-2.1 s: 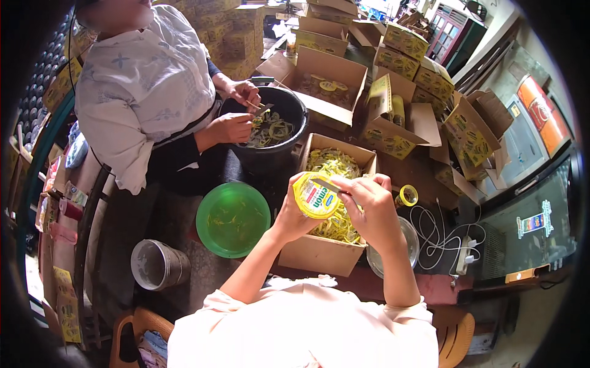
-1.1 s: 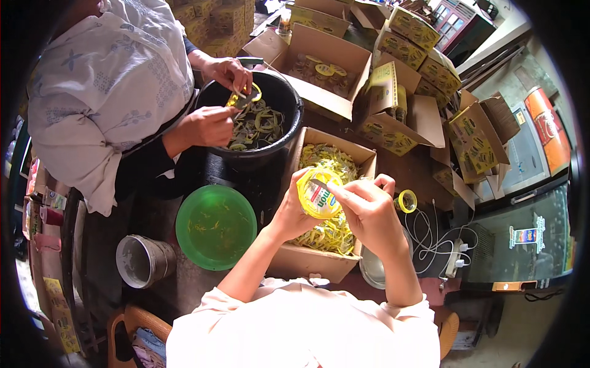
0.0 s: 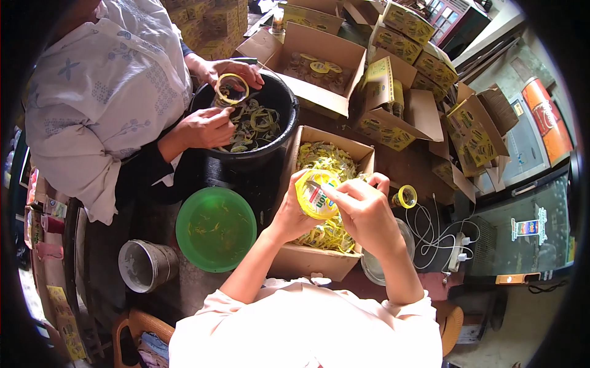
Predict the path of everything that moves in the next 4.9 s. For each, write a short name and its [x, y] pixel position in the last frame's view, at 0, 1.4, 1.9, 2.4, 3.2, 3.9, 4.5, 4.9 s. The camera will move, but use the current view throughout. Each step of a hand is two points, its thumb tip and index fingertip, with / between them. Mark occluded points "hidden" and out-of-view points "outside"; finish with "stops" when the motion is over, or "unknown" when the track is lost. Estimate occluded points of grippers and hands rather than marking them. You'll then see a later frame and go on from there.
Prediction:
clear plastic cup with yellow rim: [318, 194] [316, 197] [330, 203] [323, 198] [319, 196] stops
flat metal knife blade: [322, 188] [339, 169] [343, 160] [343, 162] [323, 188] stops
yellow lemon-printed film lid: [318, 194] [316, 196] [331, 203] [323, 197] [319, 196] stops
left hand: [331, 214]/[310, 169] [331, 213]/[308, 177] [329, 225]/[332, 207] [333, 214]/[306, 191] [333, 210]/[304, 187] stops
right hand: [342, 208]/[327, 191] [342, 183]/[350, 165] [346, 170]/[350, 154] [352, 174]/[350, 162] [336, 202]/[327, 192] [334, 200]/[325, 190] [331, 202]/[323, 194] [332, 204]/[324, 197]

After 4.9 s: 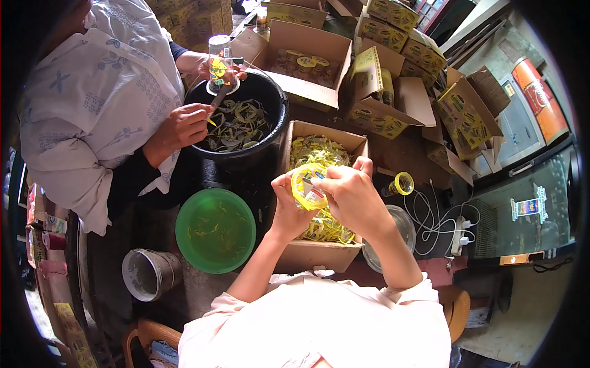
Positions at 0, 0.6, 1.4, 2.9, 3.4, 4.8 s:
clear plastic cup with yellow rim: [312, 188] [301, 178] [276, 131] [263, 114] [261, 119] [251, 131]
flat metal knife blade: [314, 183] [311, 179] [344, 190] [356, 205] [359, 222] [380, 248]
yellow lemon-printed film lid: [312, 188] [301, 177] [257, 116] [249, 114] [254, 108] [246, 116]
left hand: [324, 200]/[295, 179] [313, 190]/[282, 172] [261, 113]/[258, 114] [243, 112]/[257, 100] [243, 113]/[263, 100] [234, 121]/[256, 111]
right hand: [327, 195]/[318, 189] [336, 196]/[320, 186] [354, 200]/[349, 184] [363, 216]/[364, 202] [366, 233]/[369, 218] [382, 257]/[388, 245]

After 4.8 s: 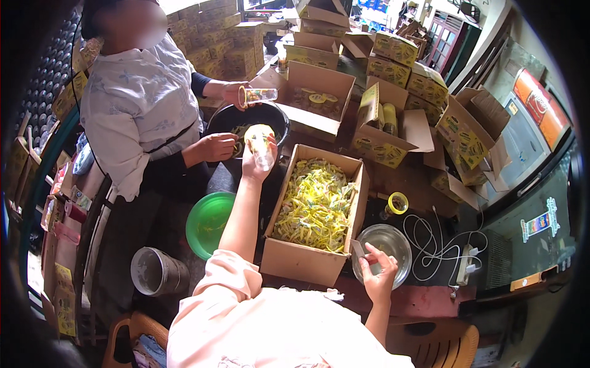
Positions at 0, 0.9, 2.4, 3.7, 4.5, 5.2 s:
clear plastic cup with yellow rim: [261, 147] [255, 127] [327, 239] [336, 259] [339, 263] [346, 254]
flat metal knife blade: [360, 250] [349, 237] [357, 226] [367, 246] [374, 248] [387, 248]
yellow lemon-printed film lid: [258, 134] [244, 130] [328, 239] [338, 258] [341, 262] [347, 254]
left hand: [248, 137]/[266, 131] [242, 129]/[251, 119] [330, 253]/[321, 220] [335, 275]/[333, 242] [333, 283]/[344, 249] [351, 264]/[342, 236]
right hand: [362, 261]/[367, 247] [354, 247]/[357, 234] [354, 237]/[348, 234] [359, 258]/[358, 258] [363, 263]/[364, 264] [379, 260]/[378, 263]

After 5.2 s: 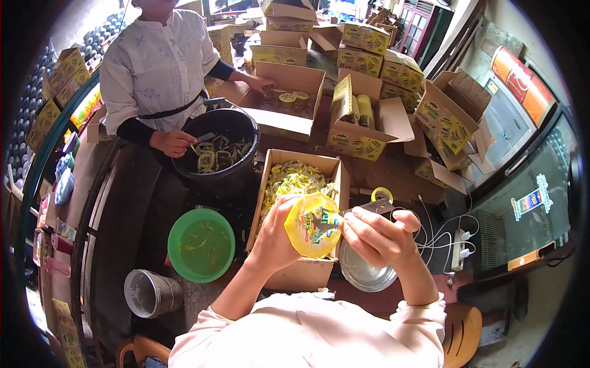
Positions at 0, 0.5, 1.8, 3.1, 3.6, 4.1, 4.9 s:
clear plastic cup with yellow rim: [313, 225] [317, 229] [311, 238] [315, 231] [312, 232] [317, 237] [315, 262]
flat metal knife blade: [358, 212] [362, 214] [355, 210] [362, 210] [360, 212] [358, 216] [351, 223]
yellow lemon-printed film lid: [314, 225] [318, 229] [313, 238] [317, 231] [312, 232] [318, 237] [318, 259]
left hand: [323, 241]/[305, 201] [328, 244]/[309, 205] [322, 259]/[325, 224] [310, 263]/[312, 207] [329, 245]/[319, 212] [329, 255]/[327, 225] [312, 289]/[329, 265]
right hand: [350, 226]/[350, 231] [352, 231]/[353, 234] [343, 235]/[348, 237] [349, 229]/[354, 236] [346, 229]/[349, 233] [348, 234]/[351, 237] [341, 247]/[347, 252]

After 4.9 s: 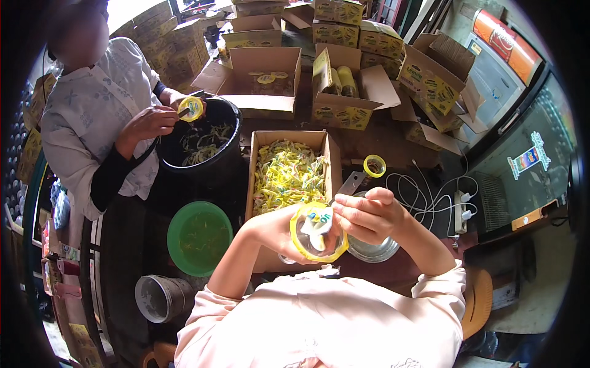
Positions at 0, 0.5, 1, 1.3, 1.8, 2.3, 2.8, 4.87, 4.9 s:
clear plastic cup with yellow rim: [315, 235] [310, 245] [309, 249] [303, 239] [285, 234] [283, 220] [292, 198] [302, 214] [303, 215]
flat metal knife blade: [347, 190] [342, 188] [337, 185] [337, 179] [322, 163] [334, 186] [333, 183] [330, 195] [330, 195]
yellow lemon-printed film lid: [318, 231] [320, 228] [318, 220] [319, 208] [308, 173] hidden hidden hidden hidden
left hand: [317, 264]/[331, 236] [294, 271]/[334, 261] [286, 231]/[324, 240] [284, 220]/[314, 237] [270, 218]/[299, 239] [294, 242]/[294, 205] [307, 220]/[285, 172] [316, 238]/[304, 195] [317, 240]/[305, 196]
right hand: [340, 216]/[347, 220] [335, 220]/[347, 226] [329, 219]/[328, 217] [330, 205]/[337, 211] [315, 162]/[316, 165] [335, 190]/[333, 188] [331, 191]/[335, 186] [330, 205]/[333, 201] [330, 205]/[333, 201]

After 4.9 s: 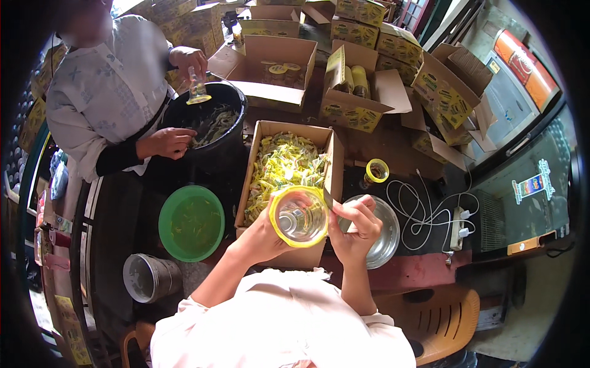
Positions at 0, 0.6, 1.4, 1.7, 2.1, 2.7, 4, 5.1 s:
left hand: [310, 244]/[302, 197] [313, 237]/[290, 197] [309, 238]/[297, 193] [312, 235]/[294, 190] [311, 241]/[302, 198] [307, 252]/[305, 201] [308, 243]/[304, 196] [309, 243]/[304, 203]

